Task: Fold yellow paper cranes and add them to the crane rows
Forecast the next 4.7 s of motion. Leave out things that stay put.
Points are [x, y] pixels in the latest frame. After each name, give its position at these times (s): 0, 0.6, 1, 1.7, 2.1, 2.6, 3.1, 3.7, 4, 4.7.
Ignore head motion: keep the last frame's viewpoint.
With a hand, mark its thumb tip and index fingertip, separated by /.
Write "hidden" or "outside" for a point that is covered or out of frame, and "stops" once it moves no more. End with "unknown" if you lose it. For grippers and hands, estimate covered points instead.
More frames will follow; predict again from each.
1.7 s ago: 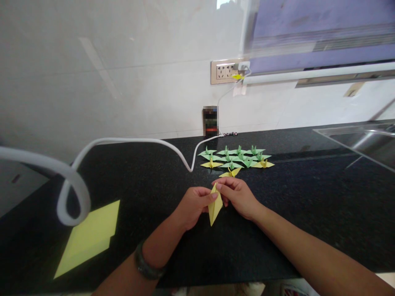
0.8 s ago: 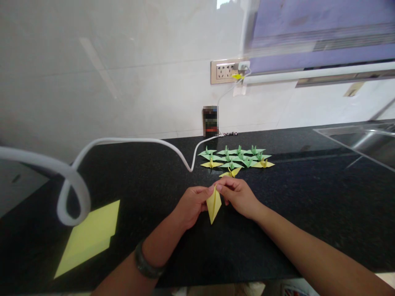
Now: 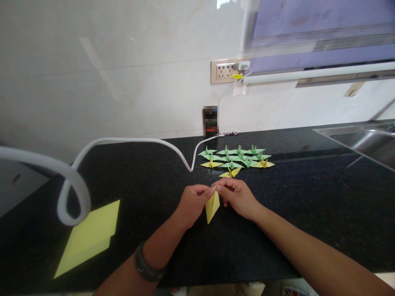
partly folded yellow paper: [212, 205] [212, 205] [214, 203] [213, 198] [214, 191] [213, 183] [214, 189] [214, 190] [214, 193] [212, 188]
left hand: [215, 189]/[218, 195] [215, 191]/[218, 195] [218, 191]/[220, 190] [213, 189]/[215, 186] [214, 188]/[217, 188] [218, 193]/[216, 182] [216, 195]/[217, 192] [214, 190]/[210, 191] [211, 186]/[213, 185] [209, 184]/[212, 182]

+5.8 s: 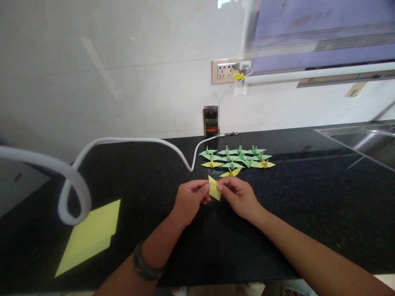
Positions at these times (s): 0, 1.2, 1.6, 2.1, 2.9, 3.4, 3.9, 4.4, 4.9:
partly folded yellow paper: [214, 189] [216, 196] [215, 198] [215, 202] [213, 199] [211, 202] [213, 204] [212, 187] [215, 185]
left hand: [210, 185]/[213, 183] [213, 189]/[215, 190] [213, 188]/[213, 188] [214, 189]/[213, 181] [209, 185]/[208, 187] [205, 185]/[205, 187] [211, 188]/[211, 190] [205, 184]/[205, 183] [208, 186]/[208, 183]
right hand: [220, 187]/[217, 187] [217, 188]/[219, 191] [217, 190]/[218, 193] [216, 193]/[218, 198] [214, 194]/[214, 186] [212, 196]/[210, 198] [213, 192]/[214, 198] [219, 190]/[217, 189] [224, 187]/[220, 185]

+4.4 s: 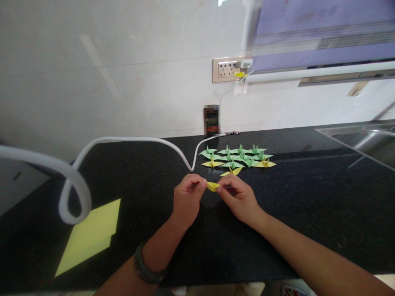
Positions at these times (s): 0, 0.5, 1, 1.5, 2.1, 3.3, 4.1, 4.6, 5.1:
left hand: [205, 183]/[205, 182] [208, 185]/[208, 183] [212, 187]/[207, 182] [214, 189]/[212, 179] [212, 187]/[213, 190] [211, 183]/[215, 186] [216, 189]/[218, 186] stops
right hand: [219, 190]/[218, 188] [225, 186]/[221, 184] [229, 178]/[228, 168] [217, 191]/[214, 191] [216, 191]/[220, 199] [220, 186]/[218, 188] [222, 188]/[219, 185] [222, 187]/[220, 185] [220, 188]/[220, 189]

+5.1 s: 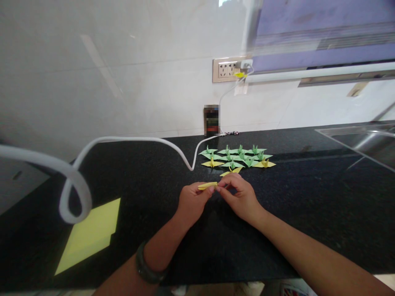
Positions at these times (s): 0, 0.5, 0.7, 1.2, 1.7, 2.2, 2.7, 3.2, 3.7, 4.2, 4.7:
partly folded yellow paper: [208, 186] [212, 189] [212, 190] [211, 189] [209, 188] [206, 184] [210, 188] [208, 190] [210, 191] [208, 186] [215, 192]
left hand: [214, 189]/[215, 187] [214, 190]/[219, 187] [215, 191]/[218, 189] [215, 188]/[219, 189] [215, 187]/[219, 188] [209, 182]/[213, 185] [210, 183]/[215, 187] [213, 187]/[211, 188] [207, 182]/[211, 188] [209, 182]/[214, 184] [216, 189]/[217, 190]
right hand: [220, 188]/[220, 189] [219, 188]/[219, 188] [219, 190]/[219, 190] [221, 190]/[217, 190] [220, 190]/[215, 188] [218, 196]/[209, 183] [220, 186]/[219, 181] [216, 190]/[218, 194] [218, 190]/[215, 194] [217, 189]/[215, 192] [218, 190]/[220, 193]

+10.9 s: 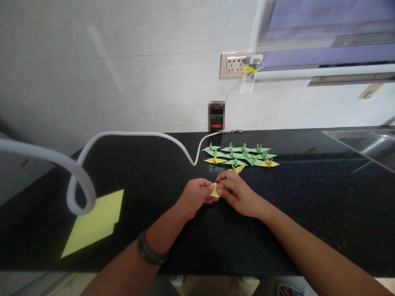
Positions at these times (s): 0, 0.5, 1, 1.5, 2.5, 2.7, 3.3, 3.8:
left hand: [217, 186]/[217, 188] [219, 187]/[218, 189] [222, 193]/[220, 185] [220, 191]/[221, 185] [215, 184]/[216, 180] [219, 188]/[218, 184] [219, 189]/[219, 190] [219, 188]/[219, 190]
right hand: [221, 191]/[219, 196] [222, 190]/[222, 192] [222, 189]/[220, 178] [223, 188]/[222, 176] [226, 186]/[222, 186] [225, 183]/[223, 186] [222, 188]/[220, 187] [222, 187]/[221, 188]

